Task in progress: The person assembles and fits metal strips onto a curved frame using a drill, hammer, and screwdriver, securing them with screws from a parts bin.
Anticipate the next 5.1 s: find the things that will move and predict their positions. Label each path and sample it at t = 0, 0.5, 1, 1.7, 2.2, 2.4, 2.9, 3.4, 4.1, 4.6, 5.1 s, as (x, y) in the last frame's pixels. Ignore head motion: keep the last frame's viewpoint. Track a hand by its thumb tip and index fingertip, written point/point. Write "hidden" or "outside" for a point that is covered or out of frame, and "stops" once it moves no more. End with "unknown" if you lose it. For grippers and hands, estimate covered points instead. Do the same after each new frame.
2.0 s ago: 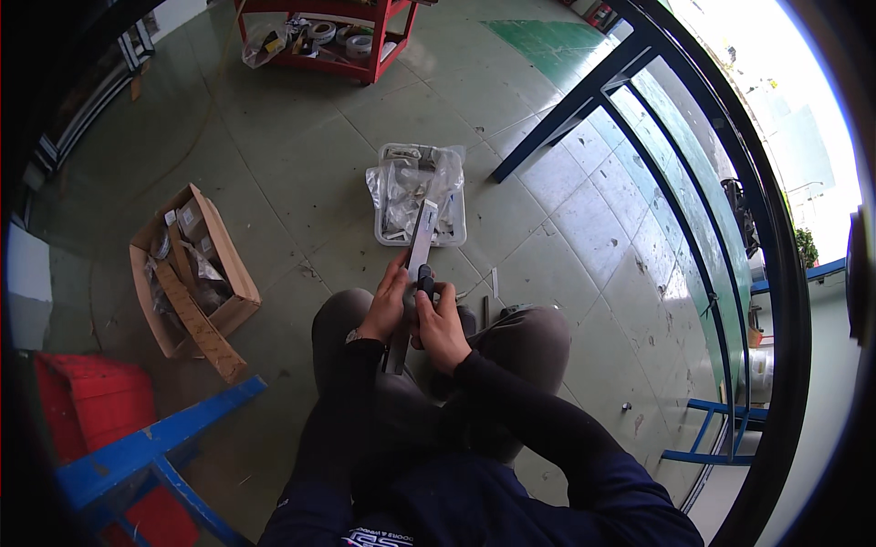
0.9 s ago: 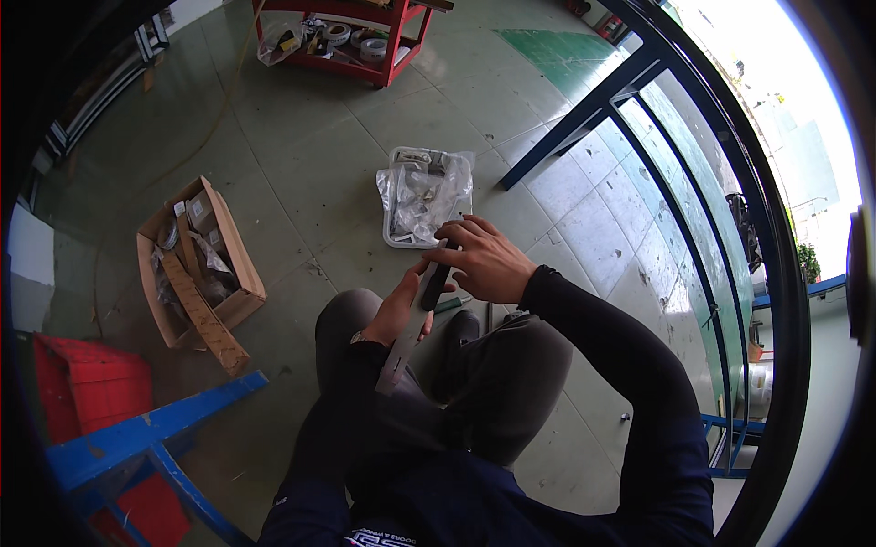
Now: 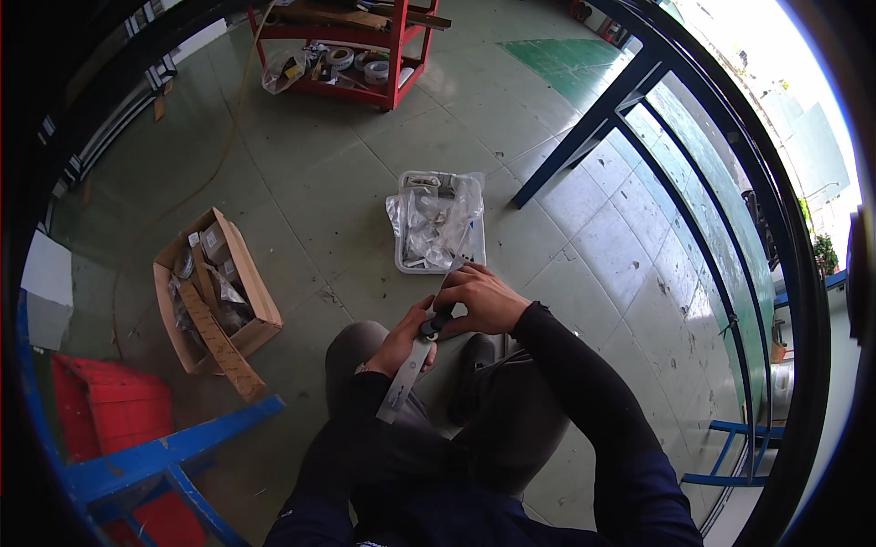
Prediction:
long silver metal lock bar: (426, 338) (425, 339) (425, 347) (430, 317) (429, 315) (428, 316) (423, 317) (422, 316) (417, 312) (416, 310) (404, 308)
black window handle: (438, 320) (440, 322) (441, 324) (453, 321) (442, 335) (440, 336) (440, 316) (437, 313) (435, 312) (436, 309) (460, 295)
left hand: (420, 309)/(437, 298) (426, 309)/(437, 296) (432, 317)/(440, 299) (422, 305)/(427, 285) (423, 305)/(425, 281) (421, 304)/(421, 280) (420, 303)/(420, 282) (410, 301)/(409, 279) (406, 299)/(415, 290) (404, 298)/(417, 288) (387, 293)/(402, 285)
right hand: (449, 332)/(431, 307) (451, 328)/(435, 315) (452, 326)/(436, 318) (444, 322)/(464, 323) (436, 318)/(455, 326) (433, 316)/(447, 322) (430, 317)/(444, 322) (429, 318)/(447, 324) (425, 317)/(440, 308) (426, 313)/(441, 309) (450, 299)/(457, 300)

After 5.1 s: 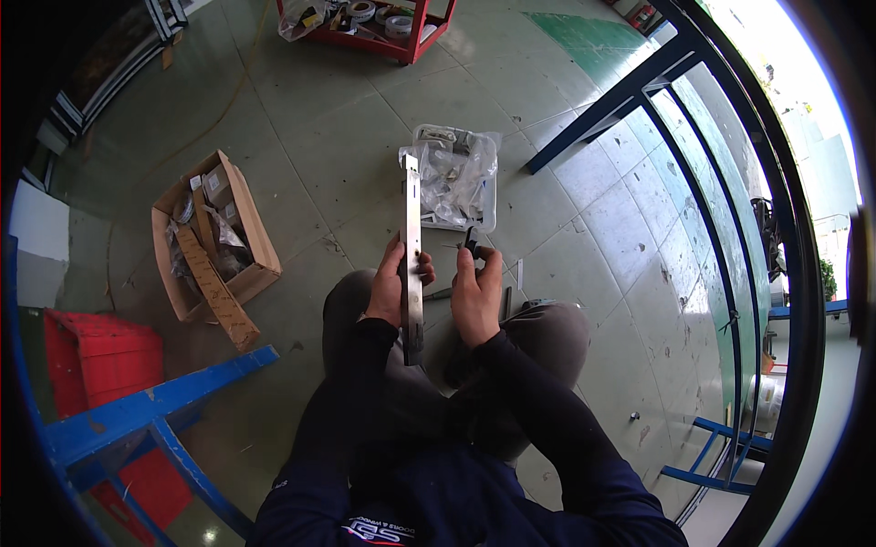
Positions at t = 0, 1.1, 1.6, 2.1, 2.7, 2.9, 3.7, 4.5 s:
long silver metal lock bar: (412, 258) (411, 266) (423, 260) (426, 261) (435, 267) (446, 279) (447, 295) (433, 276)
black window handle: (472, 249) (448, 256) (446, 257) (442, 264) (436, 263) (446, 278) (457, 282) (446, 258)
left hand: (395, 241)/(411, 235) (399, 244)/(410, 231) (412, 249)/(425, 239) (417, 251)/(432, 241) (427, 256)/(444, 261) (423, 249)/(461, 267) (422, 254)/(470, 277) (404, 250)/(441, 260)
right hand: (462, 252)/(469, 254) (439, 258)/(448, 254) (435, 263)/(450, 258) (430, 269)/(447, 261) (446, 276)/(450, 259) (465, 276)/(437, 266) (472, 289)/(468, 269) (434, 264)/(452, 262)

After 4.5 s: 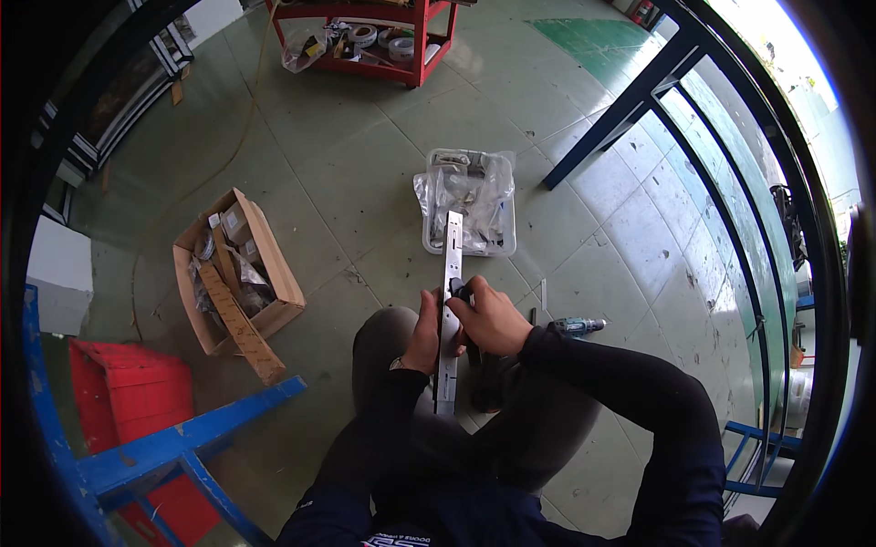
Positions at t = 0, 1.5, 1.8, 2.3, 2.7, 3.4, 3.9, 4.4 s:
long silver metal lock bar: (450, 312) (441, 341) (438, 337) (441, 327) (467, 346) outside outside outside
black window handle: (463, 293) (484, 215) (456, 232) (478, 229) stops
left hand: (420, 288)/(458, 294) (405, 328)/(443, 333) (412, 325)/(440, 329) (422, 317)/(444, 320) (482, 339)/(487, 314) unknown
right hand: (450, 301)/(469, 297) (488, 221)/(477, 214) (469, 235)/(457, 231) (467, 272)/(462, 245) (503, 341)/(493, 296) outside outside outside

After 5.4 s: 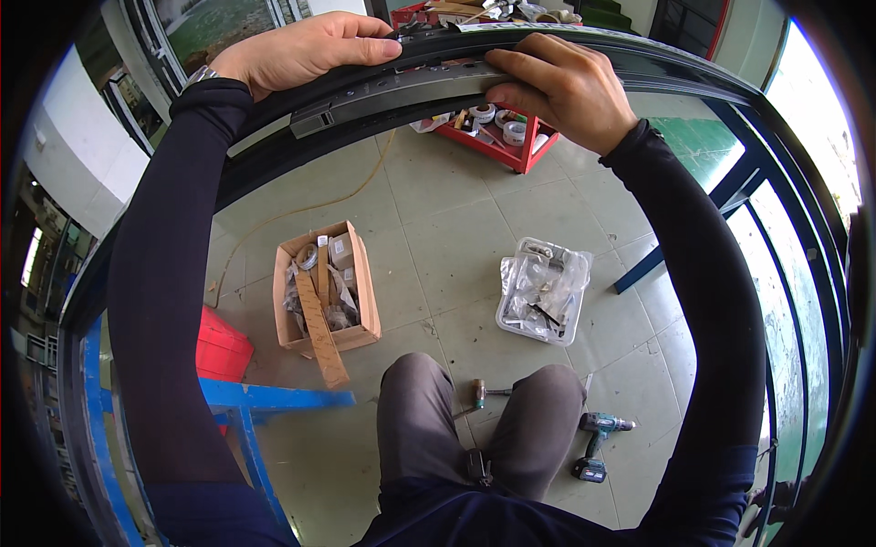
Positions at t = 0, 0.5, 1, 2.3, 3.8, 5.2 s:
long silver metal lock bar: (427, 86) (440, 85) (483, 98) (530, 77) (548, 120) (552, 111)
left hand: (402, 53)/(398, 50) (398, 51)/(394, 49) (403, 50)/(406, 51) (413, 48)/(405, 46) (410, 74)/(408, 37) (406, 72)/(406, 57)
right hand: (494, 97)/(494, 60) (508, 99)/(506, 59) (553, 120)/(555, 78) (606, 106)/(604, 68) (608, 180)/(649, 177) (599, 158)/(640, 154)

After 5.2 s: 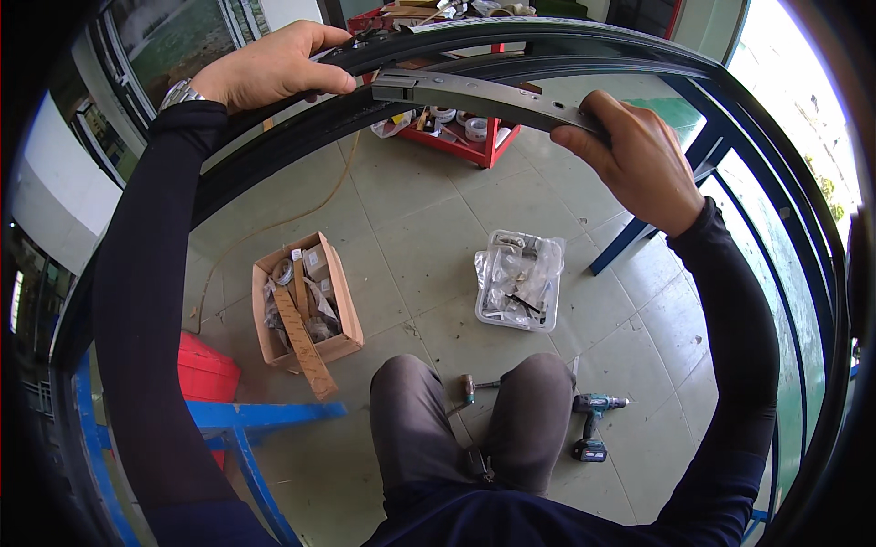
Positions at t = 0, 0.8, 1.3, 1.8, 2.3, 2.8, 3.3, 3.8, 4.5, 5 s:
long silver metal lock bar: (504, 101) (506, 95) (508, 108) (491, 105) (485, 92) (478, 90) (472, 84) (469, 86) (468, 88) (474, 82)
left hand: (361, 78)/(361, 64) (403, 51)/(367, 72) (416, 40)/(400, 65) (412, 51)/(386, 68) (402, 70)/(382, 63) (374, 108)/(379, 64) (375, 110)/(381, 67) (370, 108)/(382, 68) (381, 110)/(373, 67) (407, 104)/(390, 64)
right hand: (553, 140)/(594, 133) (563, 136)/(612, 137) (559, 145)/(613, 151) (547, 150)/(600, 156) (538, 135)/(577, 127) (531, 128)/(563, 119) (526, 112)/(546, 99) (516, 116)/(550, 108) (507, 119)/(555, 122) (508, 112)/(549, 112)

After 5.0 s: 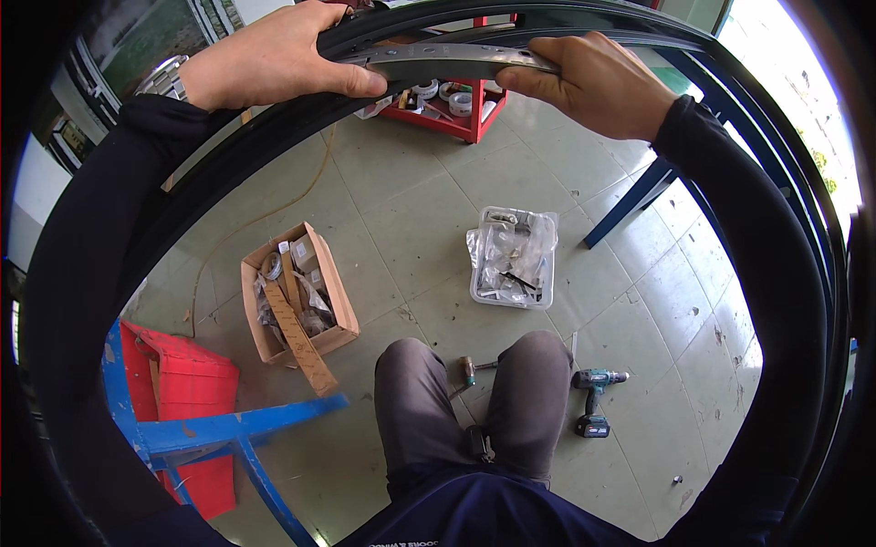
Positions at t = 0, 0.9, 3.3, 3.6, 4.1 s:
long silver metal lock bar: (458, 60) (444, 48) (526, 294) (519, 288) (528, 294)
left hand: (384, 90)/(362, 45) (363, 24)/(324, 69) (391, 126)/(380, 112) (337, 86)/(321, 75) (347, 15)/(322, 57)
right hand: (499, 92)/(543, 89) (509, 78)/(526, 58) (525, 317)/(538, 319) (518, 313)/(532, 311) (529, 331)/(537, 326)

